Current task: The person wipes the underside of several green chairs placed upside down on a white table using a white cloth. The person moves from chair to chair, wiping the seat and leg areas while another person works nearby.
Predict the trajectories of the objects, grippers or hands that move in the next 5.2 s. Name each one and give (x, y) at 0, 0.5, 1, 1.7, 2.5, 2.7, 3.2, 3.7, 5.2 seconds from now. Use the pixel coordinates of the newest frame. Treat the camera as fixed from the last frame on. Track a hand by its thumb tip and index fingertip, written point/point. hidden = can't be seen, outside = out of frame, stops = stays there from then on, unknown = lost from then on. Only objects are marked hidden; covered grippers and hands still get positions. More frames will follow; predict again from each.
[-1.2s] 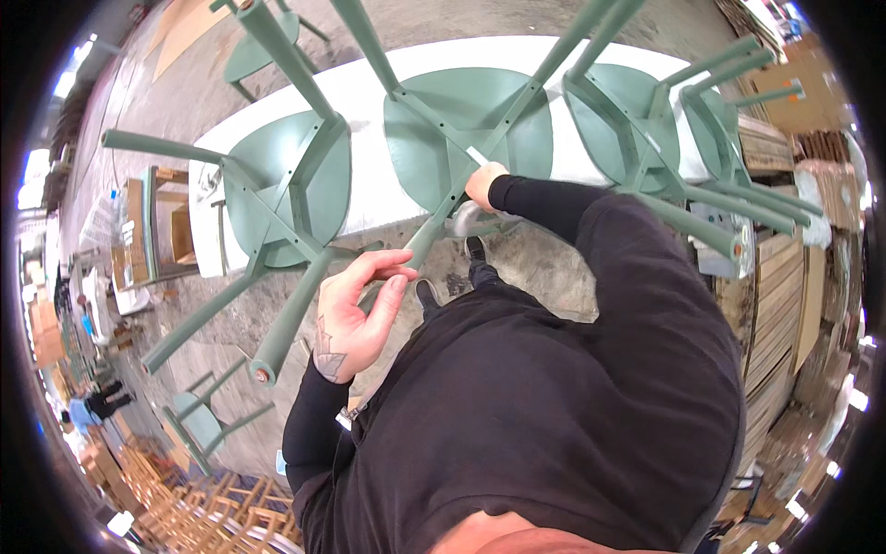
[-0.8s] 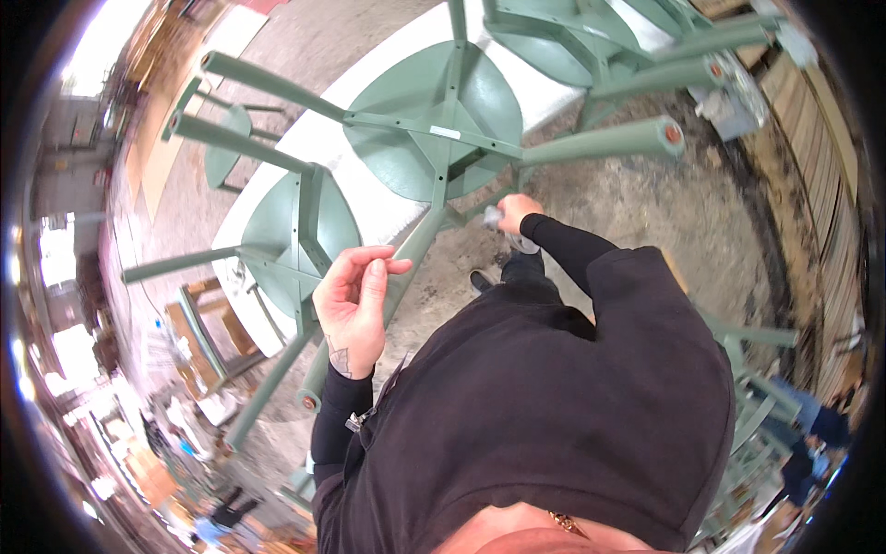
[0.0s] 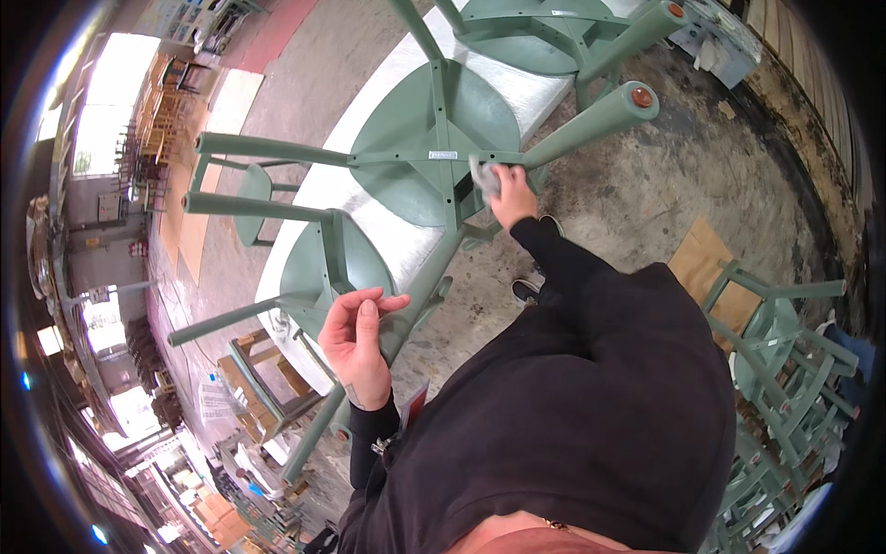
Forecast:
white cloth: (485, 177) (444, 179) (499, 240) (473, 218) (444, 221) (441, 189) (431, 156) (451, 122) (436, 282)
left hand: (366, 302)/(377, 293) (369, 301)/(380, 291) (378, 295)/(386, 283) (372, 290)/(380, 281) (382, 296)/(391, 287) (391, 304)/(397, 291) (395, 319)/(395, 299) (378, 308)/(387, 296) (380, 298)/(359, 273)
right hand: (493, 192)/(493, 170) (463, 194)/(454, 179) (509, 245)/(495, 228) (491, 220)/(482, 207) (457, 230)/(437, 227) (460, 188)/(433, 190) (446, 169)/(422, 165) (461, 131)/(438, 125) (415, 273)/(418, 274)

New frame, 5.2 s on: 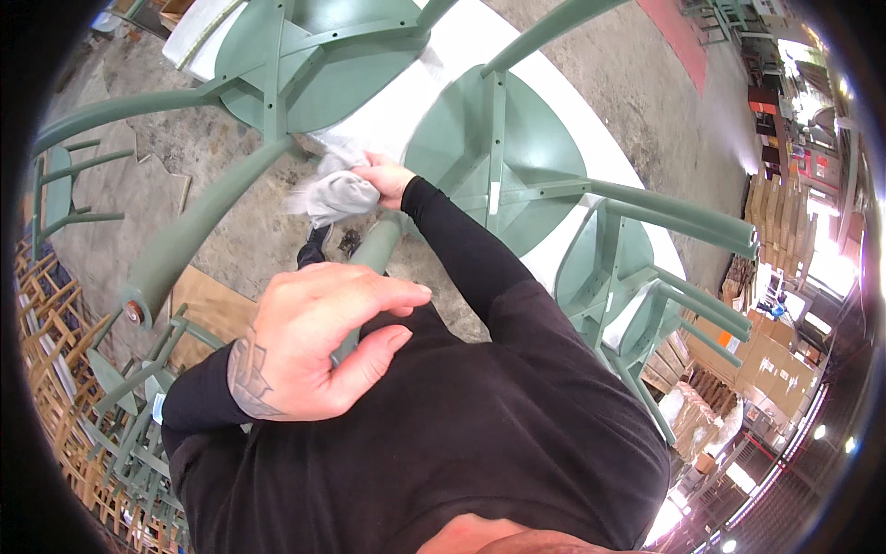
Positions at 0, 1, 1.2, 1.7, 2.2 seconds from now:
white cloth: (336, 193) (480, 106) (354, 192) (446, 187) (408, 344)
left hand: (384, 333)/(415, 296) (373, 340)/(401, 303) (357, 322)/(385, 286) (359, 288)/(385, 279) (316, 231)/(314, 240)
right hand: (346, 170)/(340, 159) (456, 118)/(459, 104) (361, 195)/(352, 171) (484, 178)/(465, 157) (411, 331)/(424, 327)

